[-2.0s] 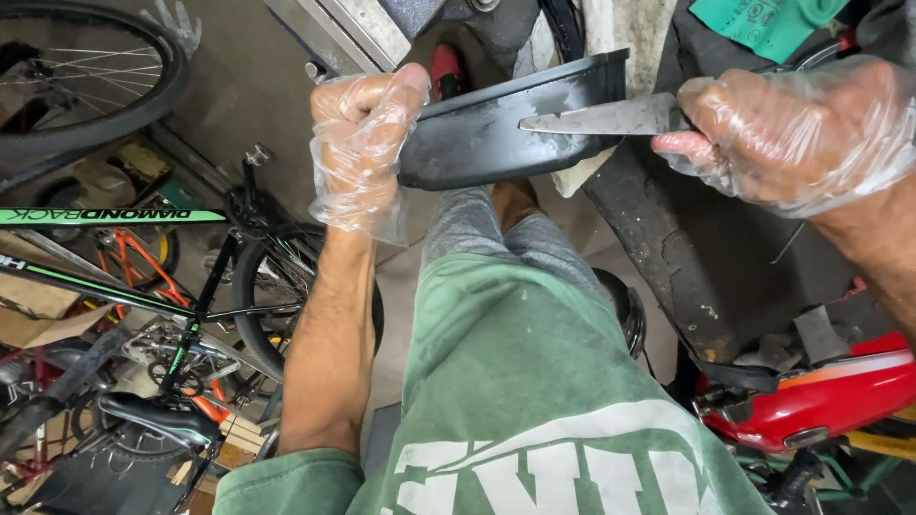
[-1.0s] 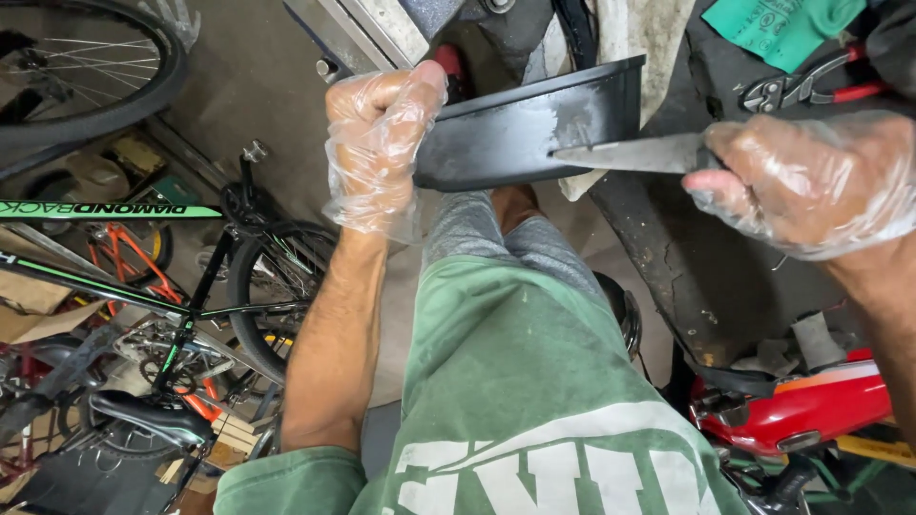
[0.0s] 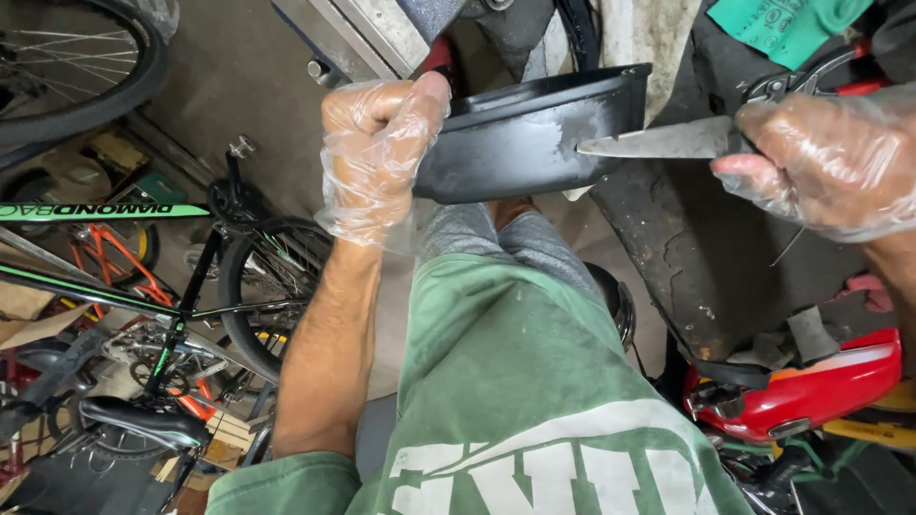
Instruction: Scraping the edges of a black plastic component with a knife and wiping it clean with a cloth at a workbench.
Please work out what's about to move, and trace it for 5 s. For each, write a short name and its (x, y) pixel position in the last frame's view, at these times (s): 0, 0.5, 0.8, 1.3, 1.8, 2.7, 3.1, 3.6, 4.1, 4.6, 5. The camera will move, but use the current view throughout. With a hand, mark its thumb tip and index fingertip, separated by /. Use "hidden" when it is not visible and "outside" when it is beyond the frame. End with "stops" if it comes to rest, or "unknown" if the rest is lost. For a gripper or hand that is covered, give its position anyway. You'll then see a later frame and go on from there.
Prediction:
knife with black handle: (719, 137) (716, 129) (711, 122) (708, 116) (715, 151) (693, 111) (696, 140) (694, 148) (710, 130) (716, 130) (718, 131)
right hand: (712, 171)/(752, 128) (707, 168)/(751, 115) (704, 164)/(748, 97) (701, 150)/(746, 102) (707, 187)/(751, 139) (677, 158)/(742, 94) (690, 184)/(744, 133) (701, 198)/(734, 112) (703, 158)/(758, 128) (709, 163)/(754, 135) (724, 161)/(770, 178)

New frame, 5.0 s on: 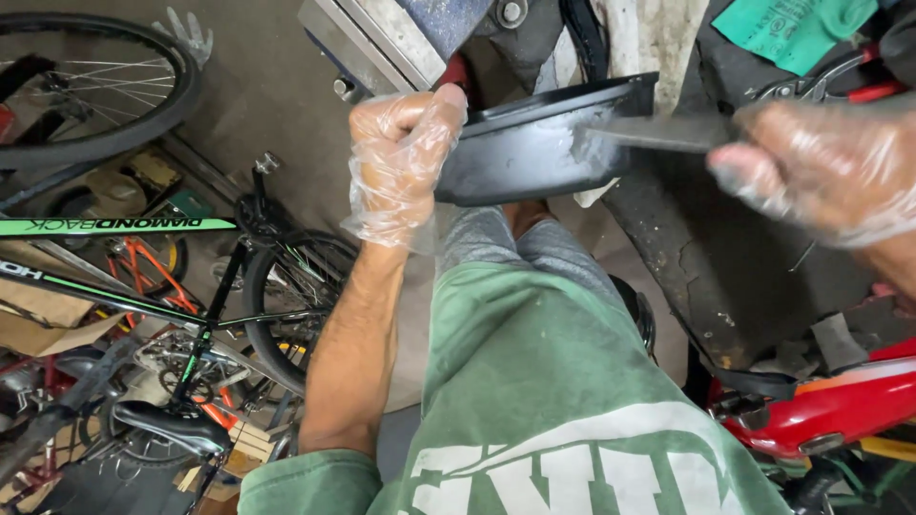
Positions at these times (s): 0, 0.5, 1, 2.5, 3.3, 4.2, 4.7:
knife with black handle: (719, 134) (722, 123) (697, 159) (704, 155) (696, 169) (719, 143) (705, 126)
right hand: (725, 162)/(773, 178) (724, 155)/(764, 152) (725, 151)/(705, 182) (784, 136)/(724, 172) (766, 141)/(712, 192) (717, 176)/(767, 142) (701, 153)/(746, 124)

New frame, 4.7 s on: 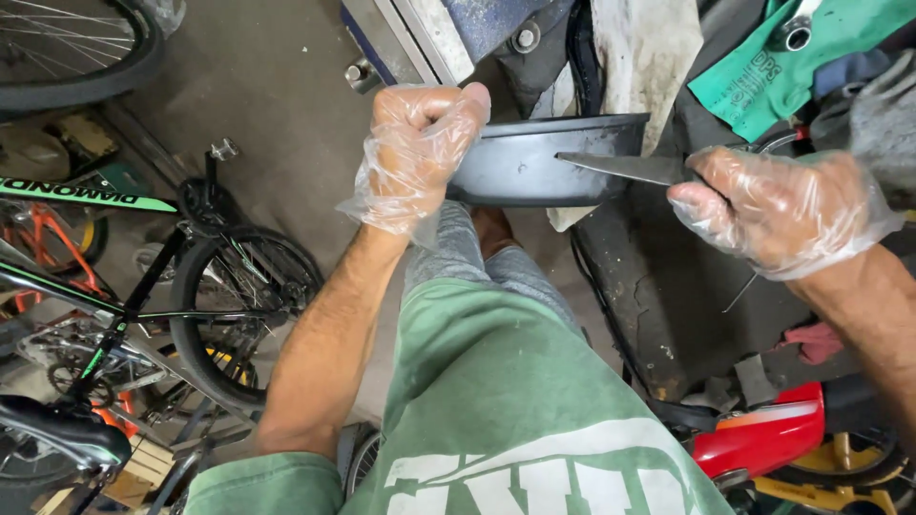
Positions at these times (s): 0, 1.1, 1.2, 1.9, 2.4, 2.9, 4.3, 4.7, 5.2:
black plastic housing: (545, 162) (548, 159) (551, 159) (551, 158) (551, 160) (558, 158) (561, 157) stops
knife with black handle: (678, 172) (694, 163) (682, 186) (682, 177) (667, 194) (678, 179) (686, 176) (672, 191) (676, 189)
right hand: (674, 193)/(710, 175) (697, 192)/(738, 165) (703, 208)/(681, 190) (724, 166)/(693, 197) (659, 218)/(699, 185) (733, 173)/(694, 193) (724, 192)/(699, 180) (707, 208)/(683, 210) (708, 207)/(693, 206)

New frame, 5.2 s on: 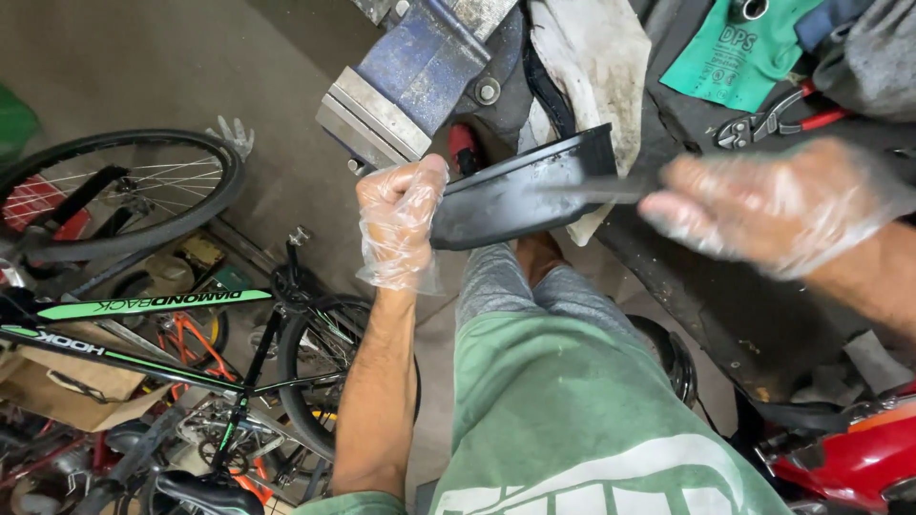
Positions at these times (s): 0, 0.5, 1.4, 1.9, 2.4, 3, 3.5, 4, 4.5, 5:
knife with black handle: hidden (691, 205) (689, 217) (665, 206) (693, 210) (724, 188) (691, 187) (704, 197) hidden (706, 193)
right hand: (694, 198)/(668, 204) (666, 246)/(711, 221) (689, 238)/(684, 242) (680, 210)/(672, 214) (679, 210)/(673, 217) (726, 136)/(737, 120) (705, 186)/(678, 193) (661, 196)/(695, 172) (666, 206)/(705, 155) (658, 216)/(651, 210)

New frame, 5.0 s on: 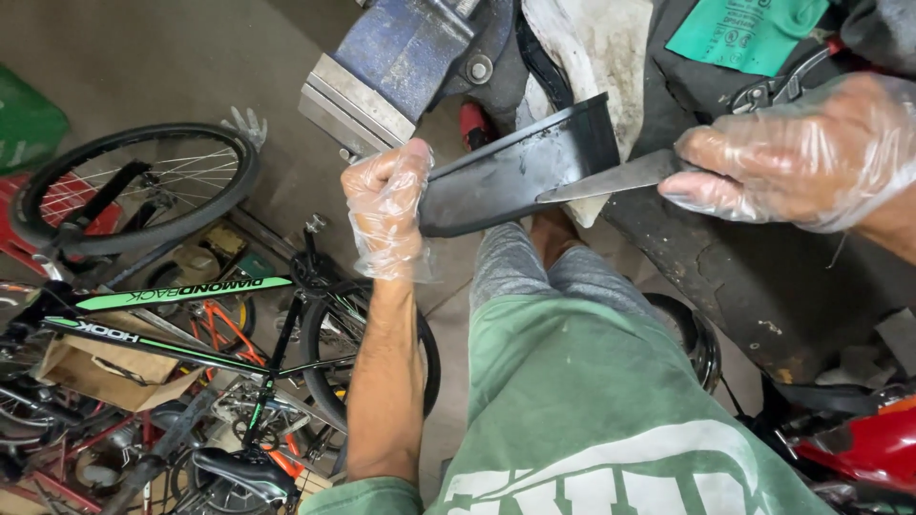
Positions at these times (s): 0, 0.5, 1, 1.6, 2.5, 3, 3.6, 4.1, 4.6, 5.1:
black plastic housing: (518, 170) (513, 172) (516, 166) (533, 147) (572, 7) outside outside (411, 89) outside outside
stained white cloth: (597, 59) (597, 59) (597, 59) (597, 59) outside outside outside outside outside outside
left hand: (424, 144)/(378, 199) (418, 146)/(374, 205) (418, 138)/(369, 194) (427, 127)/(392, 197) (449, 36)/(390, 133) outside outside/(306, 61) outside/(312, 87) outside/(153, 59) outside/(105, 12)
right hand: (671, 189)/(660, 183) (696, 186)/(674, 190) (731, 114)/(679, 145) (774, 120)/(789, 119) (725, 22)/outside (543, 36)/outside (583, 3)/outside (445, 114)/outside (791, 95)/(811, 67) outside

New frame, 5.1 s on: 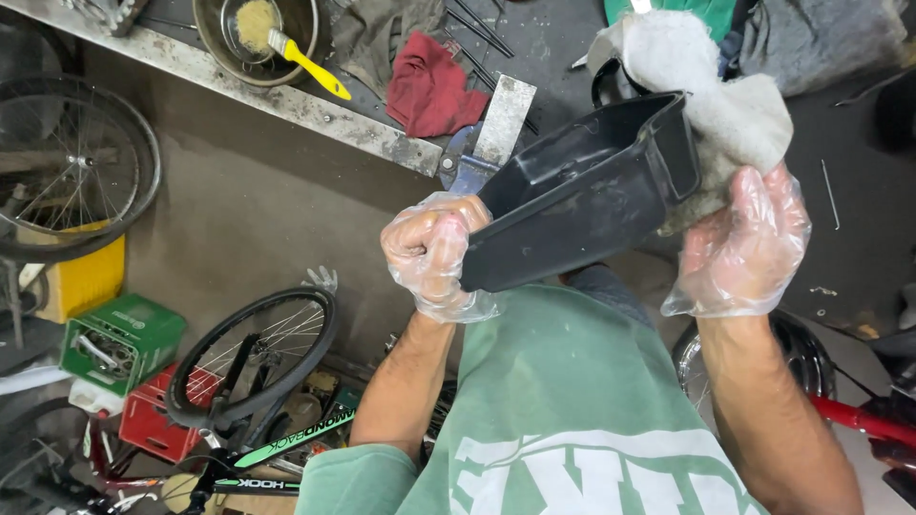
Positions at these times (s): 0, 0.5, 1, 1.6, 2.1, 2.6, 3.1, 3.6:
black plastic housing: (580, 193) (566, 190) (496, 235) (557, 202) (558, 214) (543, 207) (532, 197) (519, 194)
stained white cloth: (708, 107) (705, 114) (562, 139) (687, 107) (610, 135) (627, 89) (599, 108) (596, 98)
left hand: (463, 217)/(426, 253) (452, 206)/(419, 248) (415, 185)/(471, 222) (398, 187)/(427, 231) (444, 203)/(462, 246) (427, 189)/(448, 234) (439, 183)/(464, 221) (436, 190)/(483, 215)
right hand: (743, 176)/(749, 136) (718, 212)/(716, 193) (540, 244)/(503, 190) (761, 141)/(774, 114) (639, 161)/(639, 154) (614, 144)/(629, 147) (575, 144)/(568, 158) (553, 182)/(543, 168)

